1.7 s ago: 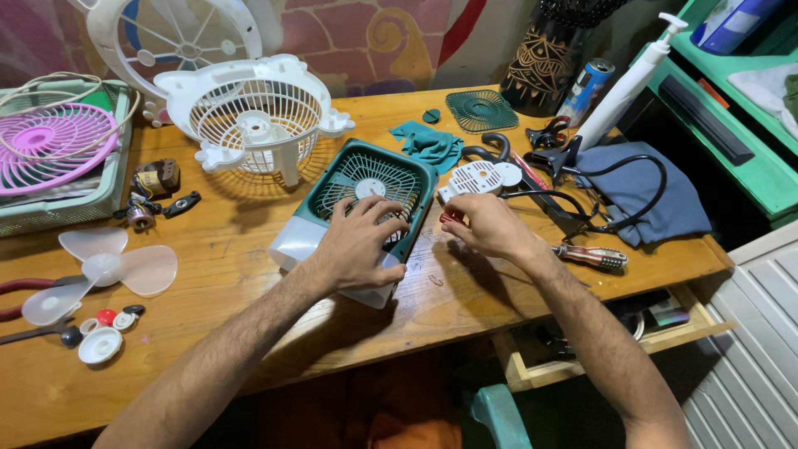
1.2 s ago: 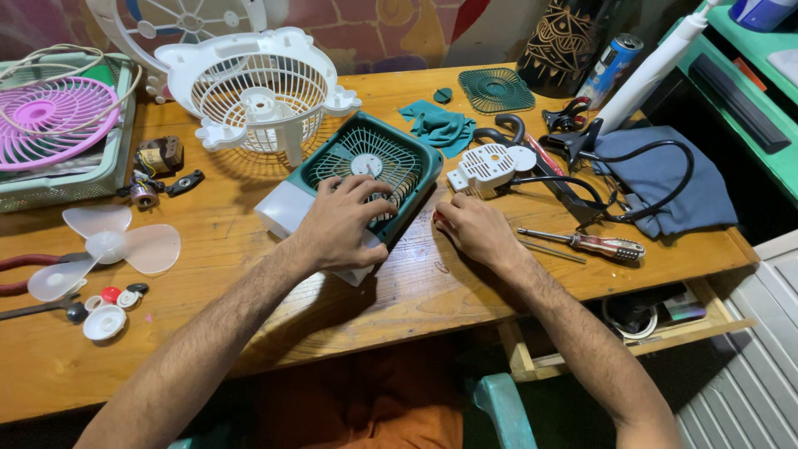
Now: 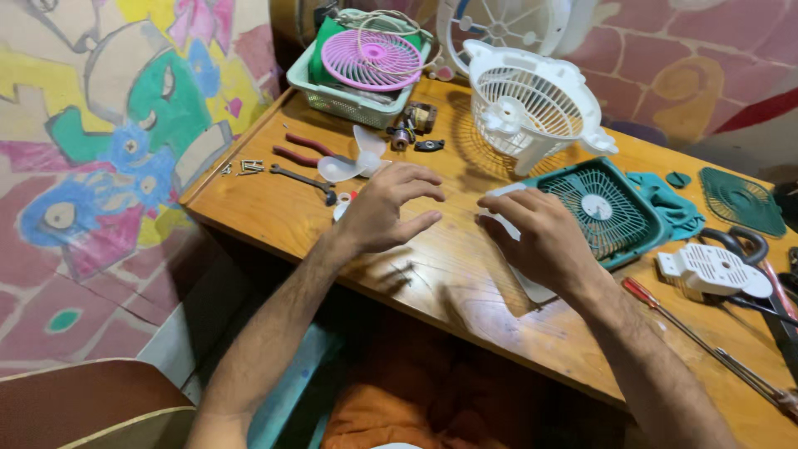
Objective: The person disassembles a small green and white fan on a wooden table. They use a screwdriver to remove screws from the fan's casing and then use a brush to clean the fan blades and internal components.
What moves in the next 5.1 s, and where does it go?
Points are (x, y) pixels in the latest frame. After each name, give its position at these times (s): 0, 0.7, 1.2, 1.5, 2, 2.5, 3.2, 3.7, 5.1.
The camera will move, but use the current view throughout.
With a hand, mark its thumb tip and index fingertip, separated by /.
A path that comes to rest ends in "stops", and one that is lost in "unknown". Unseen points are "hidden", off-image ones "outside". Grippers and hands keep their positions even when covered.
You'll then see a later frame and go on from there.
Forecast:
green and white box fan: (574, 224) (574, 224) (574, 224) (574, 224) (574, 224) (574, 224) (561, 221) stops
long red-handled screwdriver: (692, 334) (692, 334) (692, 334) (692, 334) (692, 334) (692, 334) (692, 334) (692, 334) (680, 315)
small metal screw: (284, 126) hidden hidden hidden hidden (356, 184) hidden hidden hidden
left hand: (437, 217)/(436, 200) (275, 138)/(270, 129) (270, 138)/(267, 134) (267, 139)/(265, 136) (262, 138)/(257, 133) (356, 185)/(352, 179) (553, 312)/(566, 260) (562, 310)/(578, 261) (570, 316)/(588, 264)
right hand: (480, 224)/(483, 207) (303, 144)/(309, 140) (292, 134)/(295, 129) (291, 136)/(297, 127) (296, 136)/(295, 134) (377, 187)/(371, 178) (589, 264)/(589, 252) (592, 281)/(592, 272) (717, 340)/(715, 331)

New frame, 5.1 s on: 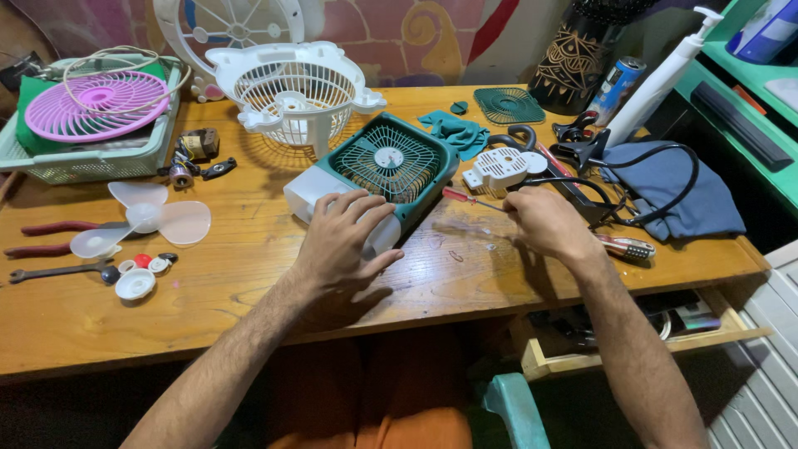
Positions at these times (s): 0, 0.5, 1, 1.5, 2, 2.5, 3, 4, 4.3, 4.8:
long red-handled screwdriver: (501, 210) (446, 117) (428, 113) (411, 115) (392, 116) (407, 120) (384, 119) (380, 115) (393, 114) (379, 110)
left hand: (399, 256)/(390, 206) (418, 217)/(418, 197) (405, 205)/(408, 195) (403, 206)/(403, 195) (398, 209)/(403, 200) (399, 211)/(403, 200) (400, 210)/(395, 208) (395, 212)/(401, 205) (402, 205)/(402, 188) (398, 196)/(403, 186)
right hand: (511, 216)/(507, 210) (439, 145)/(439, 135) (420, 145)/(421, 133) (409, 151)/(411, 141) (418, 74)/(402, 52) (407, 63)/(447, 90) (396, 94)/(385, 77) (388, 84)/(394, 68) (377, 77)/(433, 79) (403, 91)/(385, 51)

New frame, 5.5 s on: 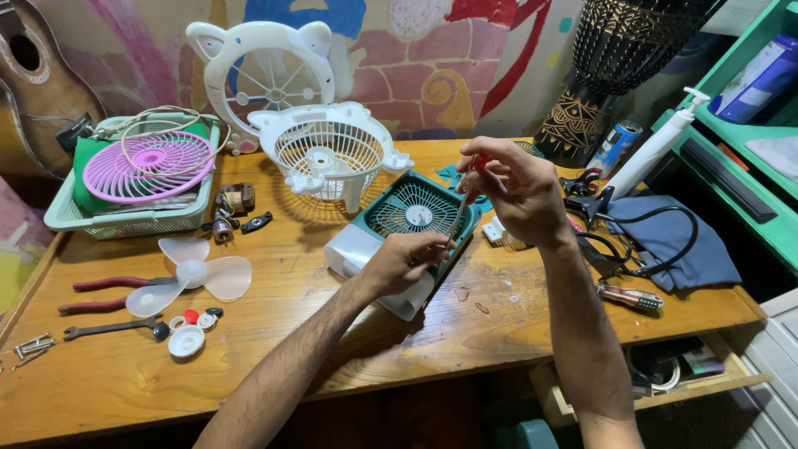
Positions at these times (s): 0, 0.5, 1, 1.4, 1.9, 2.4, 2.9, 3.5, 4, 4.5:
left hand: (442, 258)/(452, 245) (442, 259)/(451, 250) (460, 216)/(452, 188) (467, 190)/(473, 172) (463, 188)/(473, 180) (451, 180)/(475, 194) (476, 189)/(479, 179) (452, 174)/(475, 194) (450, 269)/(445, 262) (443, 266)/(448, 260)
right hand: (469, 175)/(465, 150) (477, 173)/(462, 142) (448, 160)/(470, 154) (459, 163)/(469, 136) (463, 166)/(469, 144) (480, 158)/(471, 128) (477, 161)/(490, 141) (479, 168)/(466, 141) (467, 168)/(480, 147) (463, 177)/(448, 146)

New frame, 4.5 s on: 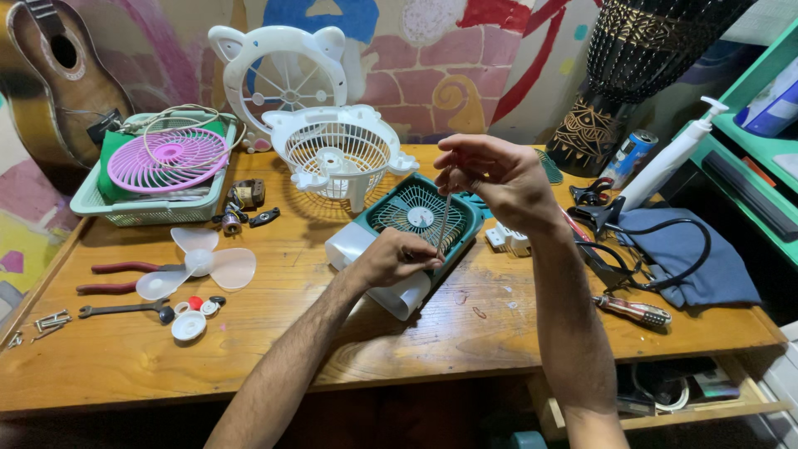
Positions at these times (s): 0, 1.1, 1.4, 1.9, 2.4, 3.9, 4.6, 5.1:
right hand: (453, 174)/(440, 143) (445, 178)/(449, 146) (442, 172)/(460, 138) (456, 175)/(460, 138) (456, 185)/(451, 155) (448, 167)/(441, 129) (444, 163)/(449, 129) (441, 180)/(445, 148)

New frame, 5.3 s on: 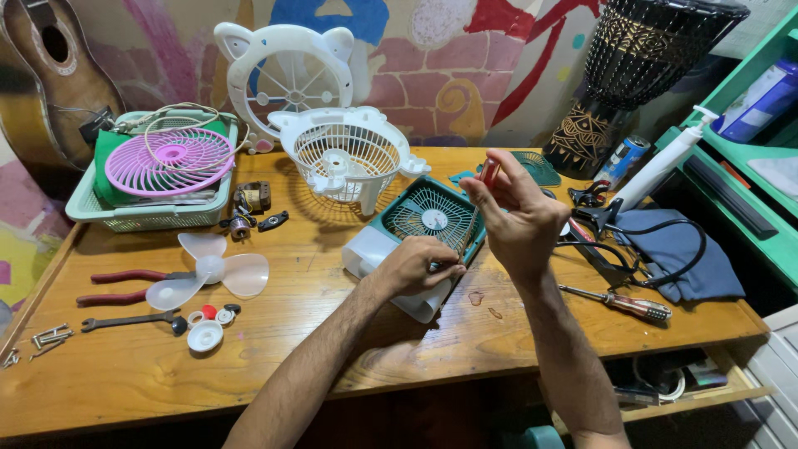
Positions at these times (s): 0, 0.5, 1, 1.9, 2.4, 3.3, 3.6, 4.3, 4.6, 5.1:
long red-handled screwdriver: (476, 210) (476, 210) (475, 207) (495, 208) (481, 209) (478, 208) (480, 205) (539, 210) (538, 251) (535, 291)
right hand: (469, 182)/(491, 150) (488, 181)/(477, 152) (468, 172)/(492, 142) (498, 173)/(519, 149) (485, 187)/(478, 149) (491, 180)/(487, 145) (479, 178)/(496, 147) (574, 144)/(593, 125) (533, 192)/(535, 173) (488, 240)/(495, 232)

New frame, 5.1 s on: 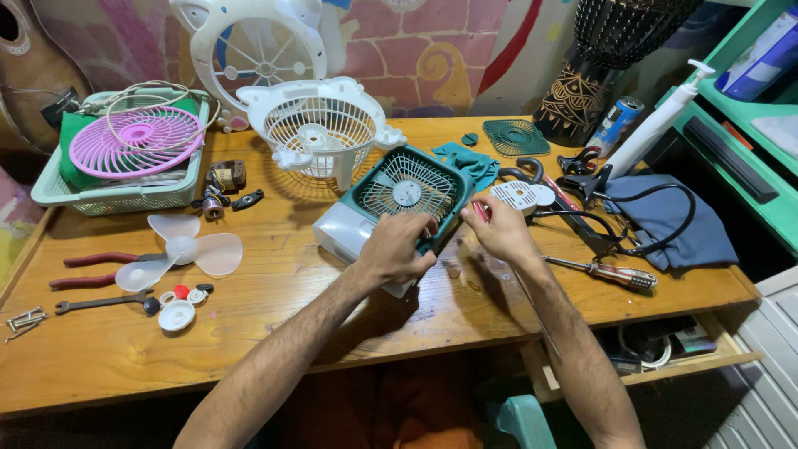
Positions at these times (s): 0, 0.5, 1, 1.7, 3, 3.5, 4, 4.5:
green and white box fan: (393, 215) (400, 211) (405, 212) (423, 232) (405, 246) (401, 247) stops
long red-handled screwdriver: (511, 262) (495, 274) (479, 265) (457, 222) (433, 255) (471, 198) (505, 223) (504, 232)
left hand: (431, 253)/(431, 235) (424, 271)/(421, 252) (412, 272)/(413, 246) (356, 226)/(370, 207) (332, 226)/(332, 228) (334, 226)/(320, 215) (403, 254)/(397, 222) (385, 240)/(389, 233)
right hand: (463, 212)/(471, 203) (467, 213)/(465, 220) (464, 201)/(470, 207) (378, 215)/(417, 209) (342, 270)/(363, 253) (439, 178)/(443, 174) (460, 201)/(468, 197) (450, 213)/(452, 204)

